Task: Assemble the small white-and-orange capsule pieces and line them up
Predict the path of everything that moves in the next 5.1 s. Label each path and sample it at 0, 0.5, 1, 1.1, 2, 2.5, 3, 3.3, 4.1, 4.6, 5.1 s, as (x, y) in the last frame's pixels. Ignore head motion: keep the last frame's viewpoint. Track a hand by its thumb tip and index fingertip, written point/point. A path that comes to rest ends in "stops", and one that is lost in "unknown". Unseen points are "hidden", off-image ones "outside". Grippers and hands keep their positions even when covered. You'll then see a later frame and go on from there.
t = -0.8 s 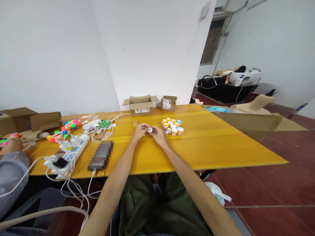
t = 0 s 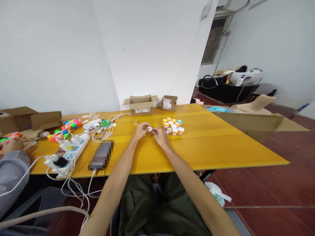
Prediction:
left hand: (149, 129)/(150, 127) (149, 130)/(151, 129) (149, 130)/(151, 129) (149, 128)/(151, 128) (154, 138)/(151, 134) (152, 140)/(150, 138) (151, 137)/(150, 137) (150, 134)/(150, 136) (151, 129)/(152, 130) stops
right hand: (152, 133)/(149, 132) (152, 133)/(149, 132) (152, 132)/(150, 132) (152, 131)/(151, 131) (157, 125)/(156, 125) (157, 125)/(156, 124) (156, 124)/(156, 125) (155, 124)/(154, 125) (151, 128)/(151, 127) stops

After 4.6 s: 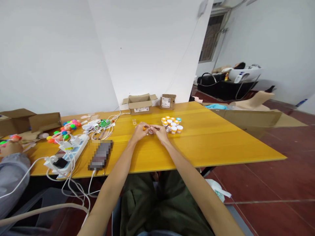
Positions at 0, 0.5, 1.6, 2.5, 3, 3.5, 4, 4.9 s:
left hand: (149, 128)/(150, 129) (149, 129)/(150, 130) (149, 129)/(149, 130) (143, 128)/(143, 131) (142, 131)/(142, 132) (137, 128)/(138, 128) (138, 129)/(139, 130) (141, 131)/(143, 130)
right hand: (149, 128)/(149, 127) (148, 128)/(149, 127) (148, 128)/(147, 128) (150, 127)/(150, 128) (148, 130)/(147, 130) (145, 131)/(142, 134) stops

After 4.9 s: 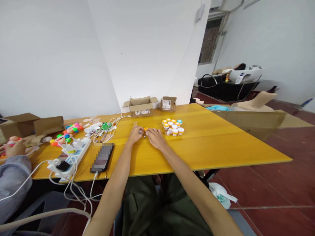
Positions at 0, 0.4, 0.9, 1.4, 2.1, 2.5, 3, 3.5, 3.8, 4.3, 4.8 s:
left hand: (143, 133)/(144, 132) (140, 131)/(143, 130) (139, 131)/(143, 130) (139, 131)/(141, 130) (138, 132)/(142, 130) (137, 131)/(141, 129) (139, 131)/(141, 131) (138, 130)/(140, 129) (136, 130)/(138, 128) (142, 131)/(142, 131) (143, 132)/(144, 131)

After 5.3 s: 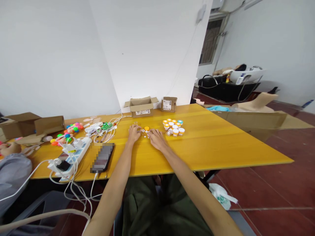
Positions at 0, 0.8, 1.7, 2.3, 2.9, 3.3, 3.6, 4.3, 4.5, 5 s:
orange round capsule piece: (147, 128) (147, 128) (147, 128) hidden hidden hidden (140, 127) stops
left hand: (140, 131)/(141, 129) (135, 130)/(136, 126) (136, 130)/(139, 128) (135, 130)/(137, 127) (135, 131)/(138, 128) (138, 131)/(140, 130) (137, 131)/(139, 130) (141, 133)/(143, 133) (141, 135)/(143, 136) (138, 132)/(140, 134)
right hand: (149, 136)/(146, 136) (148, 136)/(144, 133) (145, 135)/(142, 131) (145, 132)/(141, 130) (141, 130)/(137, 130) (142, 130)/(137, 128) (143, 129)/(140, 128) (149, 144)/(146, 139) (146, 144)/(144, 138) (138, 146)/(140, 139)

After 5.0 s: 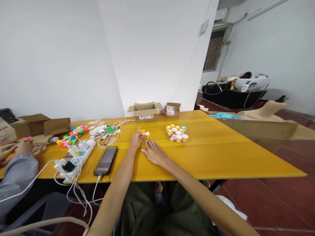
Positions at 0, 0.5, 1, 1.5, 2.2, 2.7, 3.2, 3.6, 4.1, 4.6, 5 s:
left hand: (141, 136)/(143, 138) (136, 133)/(138, 132) (139, 137)/(139, 134) (138, 136)/(139, 134) (137, 136)/(138, 134) (137, 134)/(139, 134) (146, 136)/(144, 130) (144, 133)/(143, 130) (146, 134)/(143, 127) (144, 131)/(145, 128) (140, 130)/(142, 128)
right hand: (141, 150)/(143, 143) (137, 148)/(138, 141) (139, 146)/(140, 140) (139, 145)/(141, 140) (141, 145)/(143, 139) (140, 141)/(142, 136) (145, 146)/(146, 140) (145, 146)/(145, 141) stops

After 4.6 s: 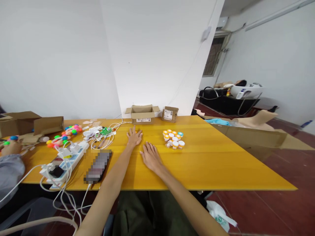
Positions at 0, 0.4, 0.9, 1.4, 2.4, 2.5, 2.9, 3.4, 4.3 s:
white-and-orange capsule: (169, 144) (169, 144) hidden hidden (148, 144) stops
left hand: (141, 134)/(142, 131) (137, 133)/(138, 131) (131, 134)/(132, 132) (132, 134)/(132, 132) (138, 139)/(137, 137) (137, 139)/(137, 139) (134, 139)/(138, 138) (132, 136)/(134, 137) (123, 132)/(124, 136)
right hand: (141, 152)/(142, 147) (141, 151)/(141, 147) (161, 140)/(162, 134) (160, 143)/(157, 141) (146, 147)/(146, 143) stops

